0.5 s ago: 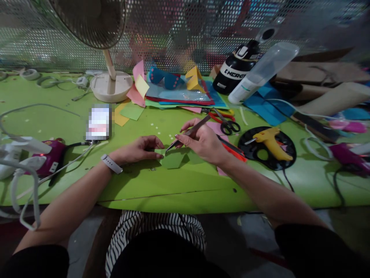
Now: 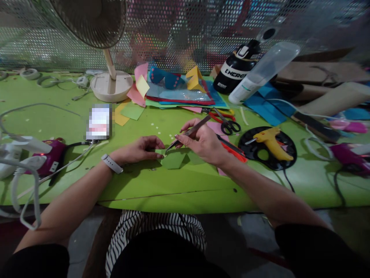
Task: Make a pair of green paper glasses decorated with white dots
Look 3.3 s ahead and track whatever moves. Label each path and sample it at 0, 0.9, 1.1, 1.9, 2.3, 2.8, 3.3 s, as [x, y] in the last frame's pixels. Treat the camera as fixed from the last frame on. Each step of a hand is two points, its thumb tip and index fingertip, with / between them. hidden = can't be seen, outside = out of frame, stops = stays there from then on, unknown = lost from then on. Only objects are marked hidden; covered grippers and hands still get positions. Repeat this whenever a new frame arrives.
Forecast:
metal tweezers: [189, 133] [193, 132] stops
small white paper dot: [165, 154] [164, 150] stops
right hand: [175, 139]/[183, 132] [179, 134]/[187, 128] stops

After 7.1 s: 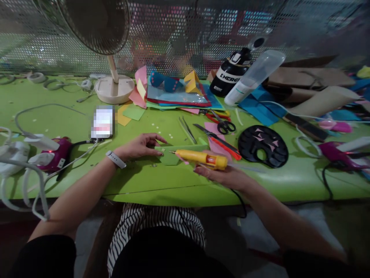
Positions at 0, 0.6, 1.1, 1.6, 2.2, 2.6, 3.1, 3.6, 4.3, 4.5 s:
metal tweezers: [188, 130] [188, 130] [188, 130] [188, 130] [188, 130] [188, 130] [188, 130] [195, 123] [203, 121] [195, 125]
yellow hot glue gun: [202, 158] [190, 159] [190, 159] [189, 161] [230, 145] [259, 142] [256, 144] stops
right hand: [193, 170]/[194, 166] [182, 170]/[187, 167] [182, 169]/[186, 167] [183, 170]/[191, 170] [219, 156]/[230, 151] [252, 148]/[259, 145] [199, 133]/[206, 134] [196, 124]/[194, 119] [195, 117]/[194, 122] [187, 123]/[185, 126]

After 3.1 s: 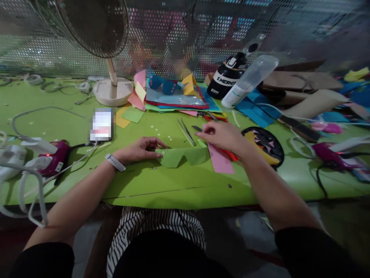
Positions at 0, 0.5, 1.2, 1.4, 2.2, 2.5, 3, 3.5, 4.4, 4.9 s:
metal tweezers: [187, 133] [194, 126] [202, 123] [194, 127] [191, 133] [205, 124] [195, 142] [196, 145] [193, 147] [193, 148]
small white paper dot: hidden hidden [170, 136] [170, 136] [170, 136] [174, 128] [165, 152] [167, 156] stops
right hand: [198, 135]/[205, 136] [195, 126]/[193, 122] [194, 120]/[193, 124] [187, 125]/[185, 129] [181, 134]/[179, 133] [193, 125]/[190, 125] [185, 143]/[181, 146] [184, 147]/[184, 148] [180, 149]/[185, 146] [180, 150]/[185, 148]

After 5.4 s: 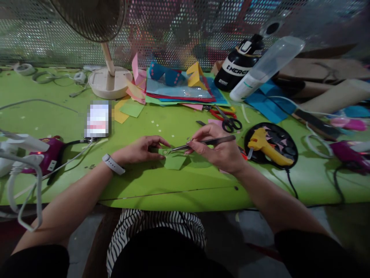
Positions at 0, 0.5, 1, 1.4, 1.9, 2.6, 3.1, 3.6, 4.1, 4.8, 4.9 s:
green paper glasses: [184, 158] [186, 157] [188, 157] [187, 160] [189, 153] [189, 154] [186, 149] [187, 146] [185, 146] [180, 146] [181, 146]
metal tweezers: [202, 144] [214, 126] [187, 126] stops
yellow hot glue gun: [266, 146] [266, 146] [266, 146] [266, 146] [266, 146] [266, 146] [266, 146] [262, 141] [283, 122] [199, 158] [197, 160]
left hand: [166, 159]/[170, 149] [167, 158]/[170, 147] [167, 156]/[171, 148] [163, 139]/[165, 144] [155, 123]/[156, 131] [151, 118]/[150, 131] [163, 152]/[166, 143] [162, 153]/[164, 146] [165, 150]/[159, 152] [157, 152]/[156, 152] [158, 153]/[156, 152]
right hand: [187, 145]/[193, 141] [197, 128]/[195, 123] [197, 126]/[185, 119] [179, 156]/[175, 150] [184, 145]/[181, 147] [184, 145]/[181, 146] [195, 135]/[189, 133] [261, 150]/[264, 141] [271, 134]/[272, 129] [195, 173]/[195, 167] [192, 174]/[196, 169]

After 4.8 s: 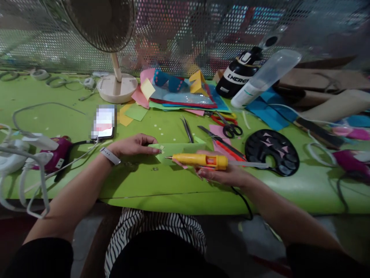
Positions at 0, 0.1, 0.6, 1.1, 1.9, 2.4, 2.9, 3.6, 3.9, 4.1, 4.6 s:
metal tweezers: [188, 130] [188, 130] [188, 130] [188, 130] [188, 130] [188, 130] [188, 130] [192, 123] [204, 110] [198, 116] [199, 121]
yellow hot glue gun: [199, 161] [197, 162] [195, 161] [194, 161] [193, 163] [223, 164] [245, 157] [274, 148] stops
right hand: [195, 174]/[196, 169] [193, 176]/[197, 171] [190, 174]/[193, 171] [188, 174]/[195, 170] [186, 176]/[195, 173] [212, 172]/[221, 162] unknown

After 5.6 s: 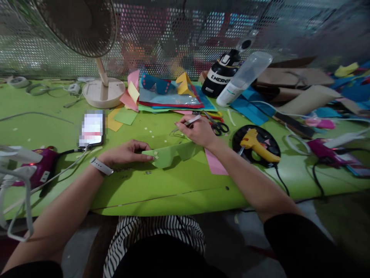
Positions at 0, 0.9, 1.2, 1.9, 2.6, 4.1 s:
metal tweezers: [186, 124] [185, 130] [185, 131] [185, 134] [184, 133] [187, 169]
small white paper dot: [166, 141] [166, 141] [166, 141] [166, 141] [165, 141] [155, 161]
right hand: [177, 124]/[179, 127] [174, 133]/[174, 136] [174, 134]/[173, 137] [172, 137]/[171, 140] [172, 137]/[171, 139] [173, 170]/[161, 156]

